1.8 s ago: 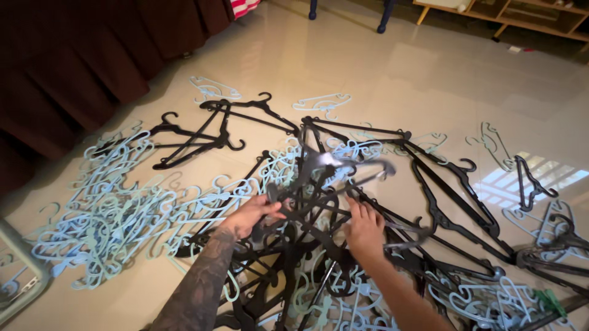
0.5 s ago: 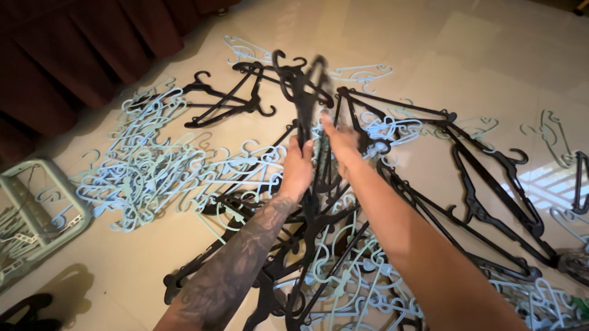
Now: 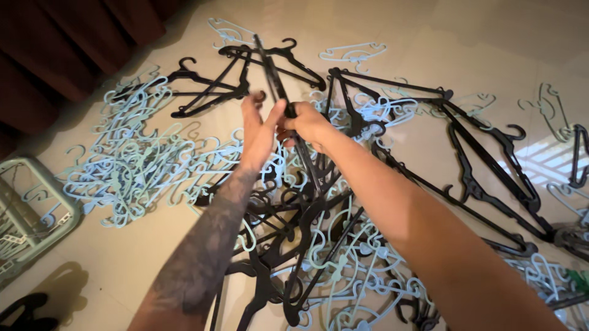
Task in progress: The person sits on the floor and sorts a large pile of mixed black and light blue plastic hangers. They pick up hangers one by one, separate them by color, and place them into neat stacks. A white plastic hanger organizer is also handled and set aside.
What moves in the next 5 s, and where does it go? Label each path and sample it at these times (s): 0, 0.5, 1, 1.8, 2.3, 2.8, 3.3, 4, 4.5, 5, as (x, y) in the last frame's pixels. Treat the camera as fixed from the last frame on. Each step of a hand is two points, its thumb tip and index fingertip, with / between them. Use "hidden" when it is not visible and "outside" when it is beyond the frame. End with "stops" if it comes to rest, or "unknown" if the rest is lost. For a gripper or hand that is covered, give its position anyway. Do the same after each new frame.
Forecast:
bunch of black hangers: (290, 120) (307, 143) (282, 140) (269, 132) (257, 136) (272, 131) (278, 107) (288, 102) (318, 104) (339, 135)
black plastic hanger: (348, 110) (348, 110) (348, 110) (347, 121) (339, 120) (341, 120) (340, 127) (338, 128) hidden hidden
left hand: (279, 105)/(262, 93) (297, 99)/(288, 86) (293, 83)/(296, 74) (273, 73)/(275, 60) (265, 81)/(263, 69) (259, 73)/(268, 67) (284, 67)/(292, 81) (289, 41)/(306, 55) (325, 54)/(326, 64) (342, 73)/(336, 66)
right hand: (279, 122)/(279, 122) (294, 122)/(298, 131) (296, 113)/(306, 106) (322, 162)/(328, 144) (320, 164)/(328, 156) (350, 163)/(371, 149) (358, 174)/(369, 165) (411, 103)/(407, 98) (397, 99)/(394, 83) (327, 125)/(325, 117)

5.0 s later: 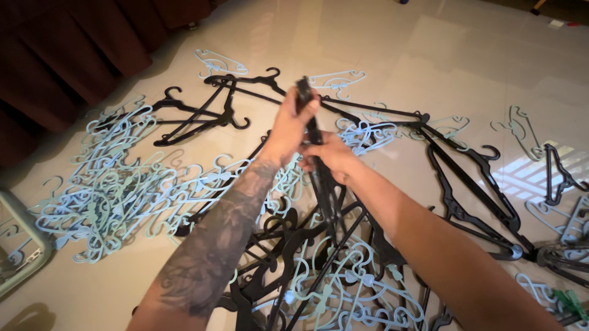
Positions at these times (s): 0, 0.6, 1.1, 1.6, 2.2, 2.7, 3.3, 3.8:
bunch of black hangers: (318, 161) (345, 175) (351, 171) (356, 172) (332, 169) (320, 175) (301, 172) (282, 176)
black plastic hanger: (296, 246) (298, 248) (319, 157) (309, 158) hidden hidden hidden hidden
black plastic hanger: (387, 248) (387, 248) (387, 248) (387, 248) (387, 248) (387, 248) (385, 232) (384, 126)
left hand: (315, 103)/(310, 96) (305, 247)/(298, 230) (319, 180)/(324, 176) (310, 166)/(317, 158) (321, 104)/(297, 93) (325, 116)/(326, 113) (308, 115)/(310, 104) (291, 110)/(295, 102)
right hand: (306, 151)/(304, 144) (322, 156)/(326, 152) (325, 155)/(327, 152) (330, 156)/(323, 151) (318, 161)/(316, 151) (322, 159)/(318, 157) (361, 212)/(370, 199) (383, 103)/(388, 99)

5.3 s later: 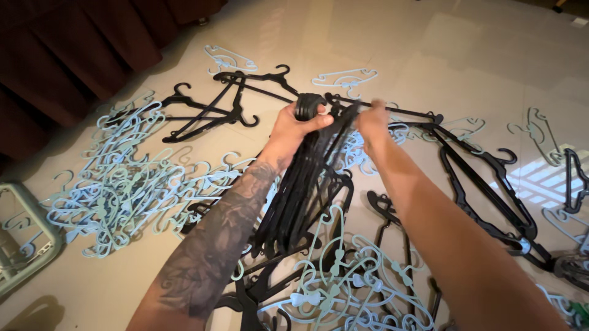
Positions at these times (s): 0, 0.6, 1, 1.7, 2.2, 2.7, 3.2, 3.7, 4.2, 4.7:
bunch of black hangers: (294, 179) (297, 177) (307, 163) (202, 178) (56, 239) outside outside outside outside outside
left hand: (329, 119)/(324, 111) (306, 114)/(300, 125) (314, 138)/(291, 114) (167, 186)/(169, 179) (25, 267)/(24, 255) outside outside outside outside outside
right hand: (358, 111)/(361, 99) (328, 156)/(326, 134) (326, 153)/(328, 134) (235, 173)/(235, 153) (138, 206)/(121, 184) (50, 288)/(30, 270) outside outside outside outside

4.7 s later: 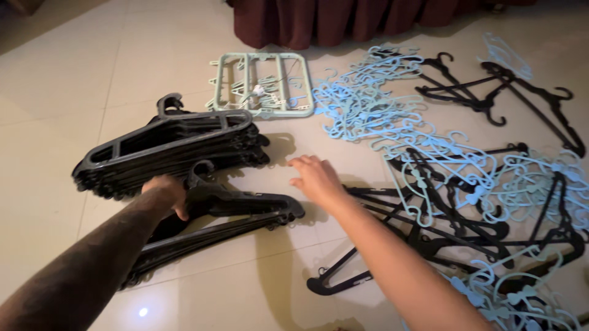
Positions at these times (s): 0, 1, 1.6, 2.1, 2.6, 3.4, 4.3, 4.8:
bunch of black hangers: (212, 216) (259, 200) stops
small black hanger: (557, 221) (557, 221) (557, 221) (557, 221) (557, 221) (557, 221) (554, 242) outside
left hand: (188, 216)/(178, 200) (433, 195)/(453, 153) (537, 241)/(546, 201) (569, 260)/(562, 236) (541, 270)/(567, 244) (513, 282)/(521, 244) outside (579, 273)/outside
right hand: (292, 182)/(291, 163) (505, 192)/(515, 178) outside outside outside outside outside/(548, 330) outside

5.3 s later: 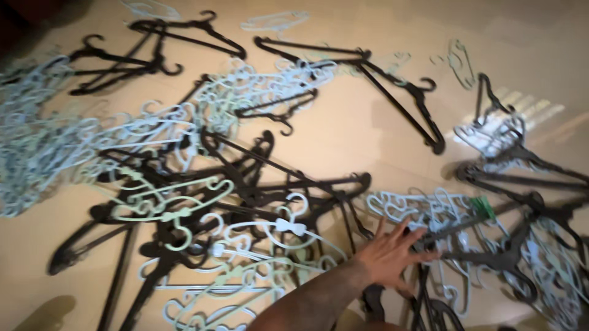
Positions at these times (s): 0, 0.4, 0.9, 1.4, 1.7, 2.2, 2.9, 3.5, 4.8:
tangle of black and blue hangers: (506, 230) (524, 247) (487, 204) (421, 146) (388, 128) (367, 119) (405, 120) stops
dark hanger with green clip: (488, 244) (521, 235) (486, 207) (386, 153) (338, 141) (300, 146) hidden hidden hidden
bunch of black hangers: hidden hidden hidden hidden hidden hidden (282, 142) (282, 155) (296, 170)
black plastic hanger: hidden hidden hidden (343, 263) (343, 263) (343, 263) (343, 263) (334, 232) (305, 191)
black plastic hanger: hidden hidden hidden (478, 182) (431, 165) (418, 170) stops
left hand: (412, 295)/(438, 249) (459, 280)/(481, 228) (425, 245)/(433, 200) (353, 196)/(354, 158) (312, 181)/(307, 148) (254, 181)/(261, 168) (285, 153)/(287, 147) (278, 171)/(282, 159) (314, 159)/(309, 152)
right hand: (522, 275)/(576, 297) (538, 284)/outside (479, 221)/(516, 224) (389, 169)/(421, 156) (348, 155)/(373, 142) (311, 177)/(325, 157) (291, 217)/(297, 189) (339, 239)/(335, 211) (333, 154)/(330, 145)

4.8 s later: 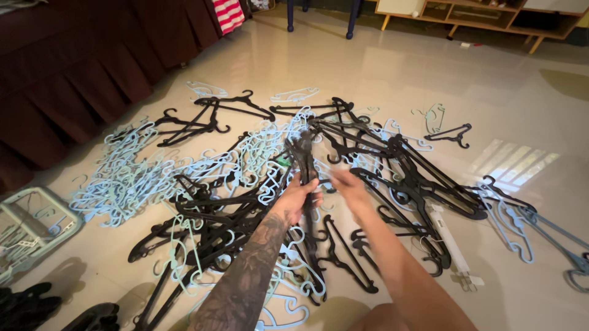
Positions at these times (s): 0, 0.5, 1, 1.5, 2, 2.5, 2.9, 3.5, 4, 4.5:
dark hanger with green clip: hidden (303, 172) (303, 172) (303, 172) (303, 172) (298, 166) (299, 170) (274, 120) (328, 140) (330, 176)
bunch of black hangers: (306, 188) (309, 175) (305, 180) (286, 175) (329, 177) (341, 178) (355, 173) (370, 161) (343, 158) (346, 171)
black plastic hanger: (405, 202) (402, 200) (386, 204) (404, 175) (347, 154) hidden hidden hidden hidden hidden
left hand: (318, 180)/(316, 177) (324, 173)/(318, 178) (314, 177)/(315, 183) (296, 159)/(298, 165) (344, 174)/(340, 178) (311, 181)/(305, 173) (283, 199)/(285, 188) (246, 128)/(249, 126) (328, 162)/(324, 151) (307, 162)/(292, 130)
right hand: (336, 183)/(334, 177) (425, 236)/(435, 230) (413, 230)/(420, 231) (418, 183)/(428, 172) (362, 165)/(374, 146) (338, 171)/(341, 175) (345, 177)/(351, 169) (383, 176)/(387, 177) (331, 144)/(335, 146) (342, 176)/(340, 165)

